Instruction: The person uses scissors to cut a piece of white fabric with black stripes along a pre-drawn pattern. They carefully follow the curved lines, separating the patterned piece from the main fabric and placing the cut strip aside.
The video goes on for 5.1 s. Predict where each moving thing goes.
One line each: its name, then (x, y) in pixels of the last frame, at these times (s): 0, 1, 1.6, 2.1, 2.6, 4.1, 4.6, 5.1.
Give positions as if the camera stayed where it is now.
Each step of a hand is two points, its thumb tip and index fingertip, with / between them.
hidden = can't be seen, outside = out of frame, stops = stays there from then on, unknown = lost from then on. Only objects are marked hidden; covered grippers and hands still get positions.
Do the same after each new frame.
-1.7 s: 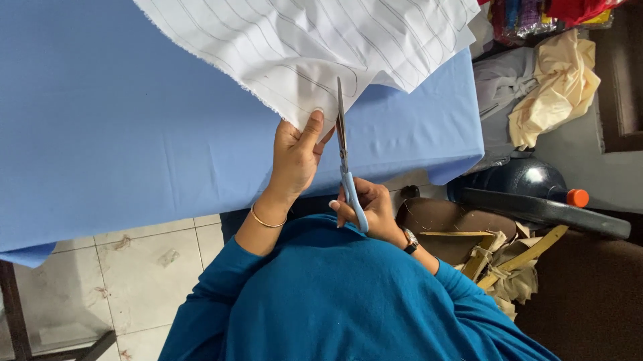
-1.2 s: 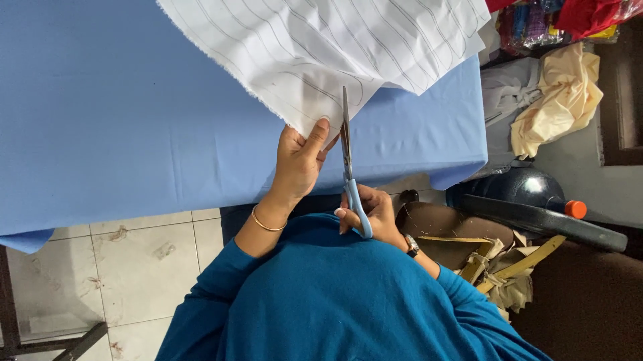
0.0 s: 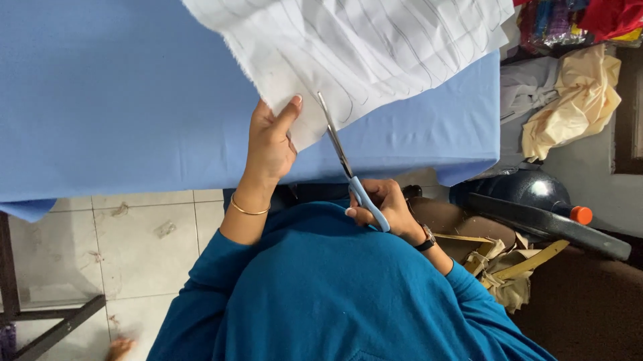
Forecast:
blue-handled scissors: (348, 170) (345, 168) (344, 173) (340, 174) (340, 176) (332, 166) (328, 168) (326, 169)
left hand: (297, 95)/(296, 79) (313, 126)/(304, 89) (306, 137)/(298, 100) (303, 140)/(298, 102) (298, 129)/(294, 94) (301, 144)/(296, 115) (300, 146)/(296, 116) (294, 150)/(292, 121)
right hand: (345, 210)/(350, 210) (339, 212)/(342, 209) (339, 212)/(347, 213) (337, 215)/(345, 216) (338, 216)/(348, 218) (338, 211)/(342, 207) (330, 208)/(338, 210) (327, 209)/(340, 212)

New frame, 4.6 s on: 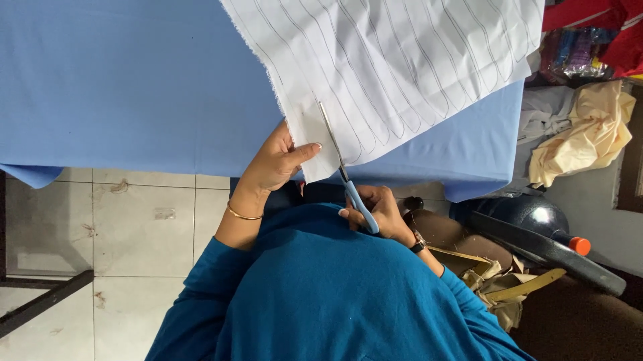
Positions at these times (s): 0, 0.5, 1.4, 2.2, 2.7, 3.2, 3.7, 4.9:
blue-handled scissors: (343, 170) (340, 172) (339, 164) (336, 166) (338, 165) (339, 163) (337, 165) (333, 160)
white fabric with black lines: (380, 68) (380, 67) (379, 66) (375, 58) (375, 53) (377, 57) stops
left hand: (318, 145)/(318, 115) (311, 149)/(311, 119) (290, 109)/(287, 81) (294, 114)/(286, 79) (285, 94)/(269, 57) (288, 100)/(274, 60) (287, 97)/(271, 57) (280, 95)/(274, 72)
right hand: (339, 211)/(347, 214) (337, 212)/(349, 216) (336, 207)/(343, 208) (327, 207)/(339, 210) (332, 207)/(340, 210) (331, 203)/(338, 205) (327, 204)/(335, 207) (326, 198)/(335, 199)

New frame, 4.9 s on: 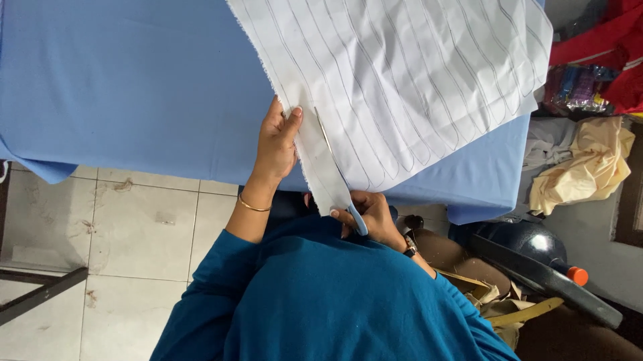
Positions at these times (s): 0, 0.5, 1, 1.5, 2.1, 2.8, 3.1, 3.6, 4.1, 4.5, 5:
blue-handled scissors: (341, 178) (336, 180) (342, 182) (336, 178) (333, 160) (331, 160) (330, 162) stops
left hand: (292, 112)/(288, 89) (281, 102)/(280, 88) (283, 101)/(285, 85) (284, 117)/(287, 108) (286, 116)/(288, 108) (287, 120)/(290, 111) (287, 121)/(289, 112) (288, 123)/(291, 113) stops
right hand: (332, 215)/(340, 216) (334, 222)/(336, 219) (356, 221)/(348, 225) (346, 225)/(347, 224) (346, 200)/(339, 200) (334, 200)/(336, 204) (330, 199)/(336, 207) stops

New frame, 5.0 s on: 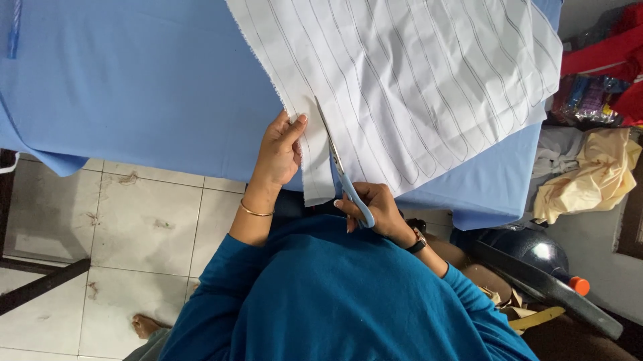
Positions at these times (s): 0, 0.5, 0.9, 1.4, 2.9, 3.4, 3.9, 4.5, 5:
blue-handled scissors: (338, 166) (336, 166) (336, 163) (335, 165) (333, 157) (332, 154) (331, 155) (330, 150) (331, 149)
white fabric with black lines: (394, 87) (393, 86) (393, 85) (392, 85) (391, 82) (395, 80) (397, 77) (397, 75) (399, 72)
left hand: (296, 126)/(300, 116) (284, 92)/(292, 85) (287, 91)/(294, 87) (285, 102)/(293, 101) (281, 95)/(280, 85) (280, 83)/(289, 76) (280, 83)/(288, 77) (282, 84)/(288, 80) (263, 67)/(271, 64)
right hand: (337, 204)/(344, 212) (336, 206)/(344, 209) (335, 203)/(343, 208) (333, 206)/(342, 208) (329, 196)/(339, 199) (328, 196)/(339, 199) (325, 198)/(335, 200) (326, 191)/(337, 194) (325, 193)/(337, 193)

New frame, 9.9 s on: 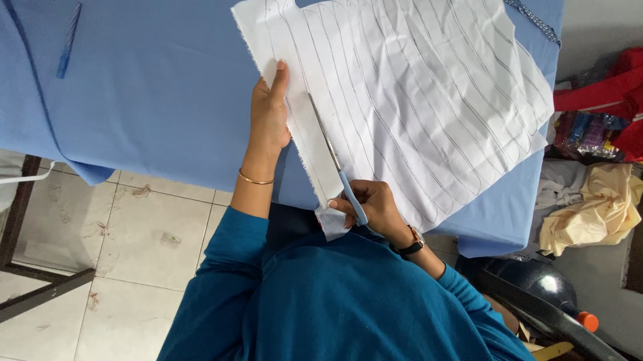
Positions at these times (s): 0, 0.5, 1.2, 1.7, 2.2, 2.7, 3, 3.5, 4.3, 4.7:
left hand: (284, 61)/(283, 67) (277, 78)/(283, 83) (284, 98)/(291, 100) (285, 96)/(293, 92) (282, 93)/(288, 88) (275, 71)/(284, 63) (276, 68)/(267, 105) (275, 73)/(257, 107) (275, 85)/(284, 83) (269, 74)/(287, 78)

